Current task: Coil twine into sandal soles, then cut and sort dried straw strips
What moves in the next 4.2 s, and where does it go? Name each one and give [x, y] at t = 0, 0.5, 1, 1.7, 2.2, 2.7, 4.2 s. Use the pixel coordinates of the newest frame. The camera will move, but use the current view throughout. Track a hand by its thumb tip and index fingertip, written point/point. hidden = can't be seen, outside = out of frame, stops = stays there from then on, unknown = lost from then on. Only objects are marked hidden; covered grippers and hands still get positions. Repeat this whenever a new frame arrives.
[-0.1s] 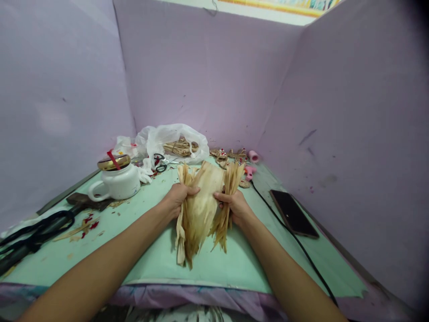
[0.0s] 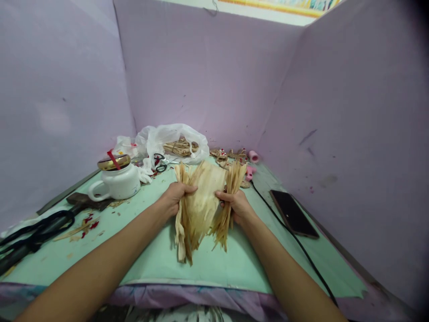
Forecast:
bundle of dried corn husk strips: [204, 206] [205, 210] [206, 211] [203, 213] [204, 214] [205, 216] [201, 215]
left hand: [199, 191]/[201, 187] [203, 193]/[205, 190] [196, 177]/[200, 181] [202, 187]/[206, 188] [210, 189]/[209, 193] [212, 185]/[212, 197] [203, 200]/[204, 193]
right hand: [215, 194]/[223, 193] [214, 197]/[219, 196] [216, 197]/[211, 194] [207, 199]/[206, 193] [206, 200]/[208, 197] [202, 201]/[205, 199] [208, 203]/[212, 199]

